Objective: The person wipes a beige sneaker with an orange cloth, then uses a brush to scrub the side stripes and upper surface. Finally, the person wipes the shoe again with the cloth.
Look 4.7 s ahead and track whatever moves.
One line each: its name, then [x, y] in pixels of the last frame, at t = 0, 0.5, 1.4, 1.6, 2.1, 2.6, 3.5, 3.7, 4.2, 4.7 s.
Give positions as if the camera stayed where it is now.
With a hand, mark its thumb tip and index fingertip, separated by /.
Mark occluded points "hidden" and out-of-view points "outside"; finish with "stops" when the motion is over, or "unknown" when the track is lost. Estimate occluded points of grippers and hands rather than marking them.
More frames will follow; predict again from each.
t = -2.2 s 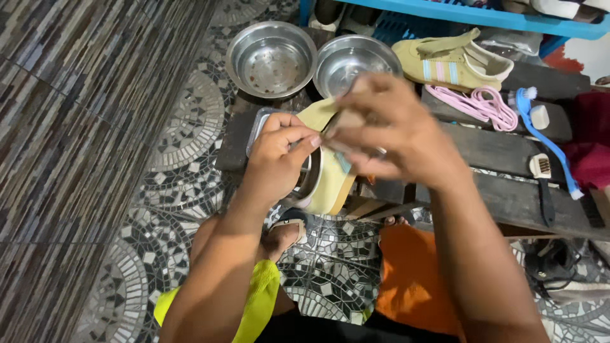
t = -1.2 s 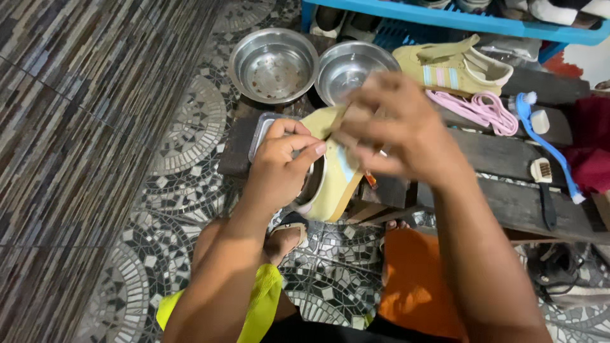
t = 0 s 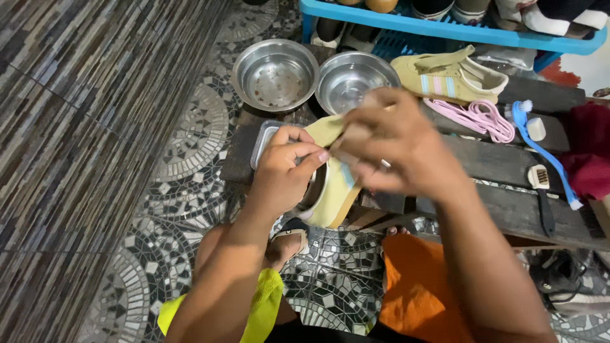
wooden scrub brush: [360, 129] [365, 116] [362, 125] [380, 106] [365, 125] [371, 122] [393, 102] [367, 126] [380, 113] [371, 124]
right hand: [345, 167]/[337, 150] [350, 151]/[343, 133] [350, 154]/[339, 134] [368, 133]/[358, 117] [347, 154]/[340, 139] [356, 154]/[350, 147] [371, 139]/[375, 109] [347, 150]/[340, 141] [360, 145]/[354, 120] [353, 156]/[345, 134]

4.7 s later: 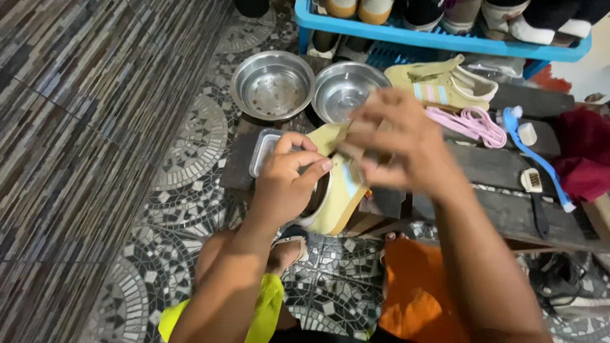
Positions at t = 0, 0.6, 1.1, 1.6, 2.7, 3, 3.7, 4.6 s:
beige sneaker with pastel stripes: [338, 178] [340, 181] [344, 174] [341, 180] [341, 178] [343, 182] [344, 183] [341, 164]
wooden scrub brush: [363, 131] [369, 140] [397, 108] [371, 138] [374, 131] [372, 139] [376, 140] [451, 82]
right hand: [347, 163]/[339, 142] [360, 171]/[349, 147] [384, 133]/[378, 110] [359, 172]/[352, 150] [355, 160]/[349, 146] [358, 175]/[347, 150] [363, 168]/[354, 149] [457, 96]/[474, 57]

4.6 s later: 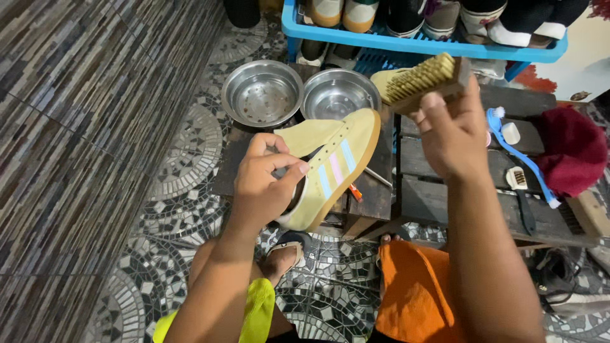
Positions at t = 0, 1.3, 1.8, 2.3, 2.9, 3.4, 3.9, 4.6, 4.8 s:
beige sneaker with pastel stripes: [326, 167] [342, 150] [290, 150] [286, 147] [284, 154] stops
wooden scrub brush: [427, 84] [430, 100] [443, 78] [390, 108] [366, 130] [358, 136] [355, 139] [346, 147] [356, 143]
left hand: [303, 164]/[304, 169] [375, 231]/[367, 188] [326, 173]/[280, 131] [317, 169]/[284, 135] [316, 173]/[296, 136] [307, 168]/[286, 138] [306, 164]/[289, 136] [311, 169]/[300, 141] [304, 167]/[294, 139]
right hand: [434, 97]/[447, 60] [443, 106]/[409, 103] [447, 90]/[478, 73] [410, 127]/[401, 87] [348, 162]/[358, 118] [352, 168]/[338, 126] [341, 163]/[348, 131] [332, 177]/[333, 142] [335, 164]/[345, 138]

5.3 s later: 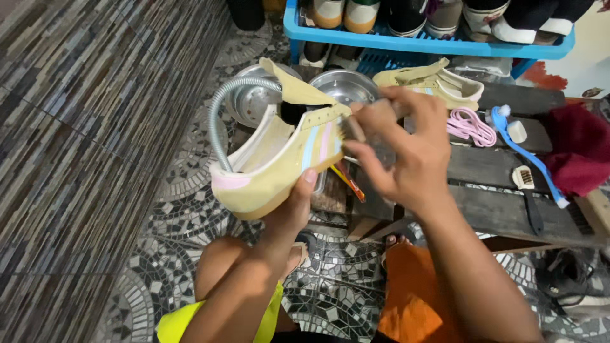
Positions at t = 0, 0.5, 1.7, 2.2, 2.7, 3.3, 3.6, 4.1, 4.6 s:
wooden scrub brush: [370, 122] [344, 149] [343, 154] [375, 126] [350, 149] [346, 138] [339, 148] [350, 143] [366, 123]
left hand: [310, 172]/[290, 137] [311, 174]/[300, 142] [306, 172]/[289, 137] [301, 172]/[266, 132] [305, 174]/[288, 138] [308, 170]/[299, 137] [312, 172]/[302, 140] [315, 171]/[310, 143] [319, 174]/[305, 141]
right hand: [349, 140]/[358, 110] [328, 178]/[331, 147] [335, 188]/[326, 151] [359, 147]/[365, 123] [335, 174]/[342, 143] [333, 159]/[341, 127] [323, 177]/[331, 145] [326, 168]/[340, 144] [348, 142]/[354, 109]

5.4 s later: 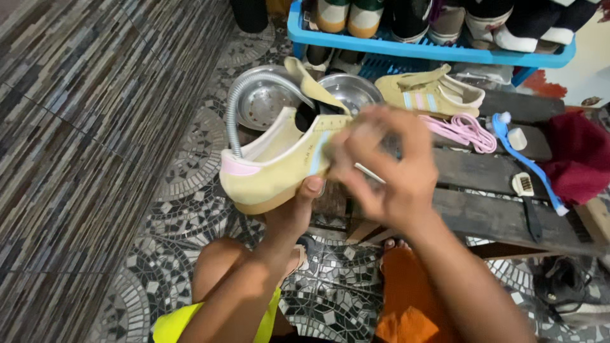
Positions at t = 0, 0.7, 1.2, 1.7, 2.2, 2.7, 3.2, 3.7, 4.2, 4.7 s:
beige sneaker with pastel stripes: [287, 160] [288, 161] [288, 163] [285, 161] [288, 163] [290, 165] [287, 166] [287, 164] [284, 162] [283, 146]
wooden scrub brush: [355, 143] [371, 124] [352, 149] [386, 113] [373, 120] [352, 135] [369, 121] [354, 134] [382, 113] [382, 127]
left hand: [316, 181]/[298, 142] [321, 187]/[296, 142] [321, 186]/[307, 151] [308, 186]/[285, 143] [316, 182]/[295, 142] [327, 183]/[298, 145] [317, 185]/[294, 145] [319, 180]/[306, 147] [314, 172]/[280, 137] [278, 165]/[265, 132]
right hand: [333, 165]/[347, 146] [353, 139]/[364, 107] [329, 170]/[345, 140] [382, 125]/[396, 96] [357, 136]/[376, 110] [333, 163]/[352, 131] [356, 135]/[374, 111] [342, 155]/[366, 121] [369, 127]/[391, 102] [376, 143]/[392, 103]

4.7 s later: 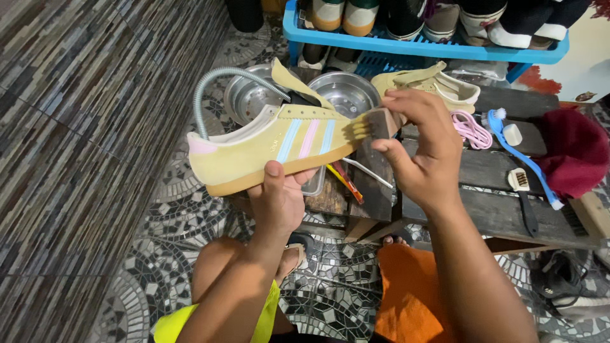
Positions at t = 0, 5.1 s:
beige sneaker with pastel stripes: [279, 145] [288, 156]
wooden scrub brush: [377, 124] [356, 129]
left hand: [274, 164]/[261, 131] [330, 174]/[306, 146]
right hand: [371, 140]/[387, 100] [340, 148]/[350, 124]

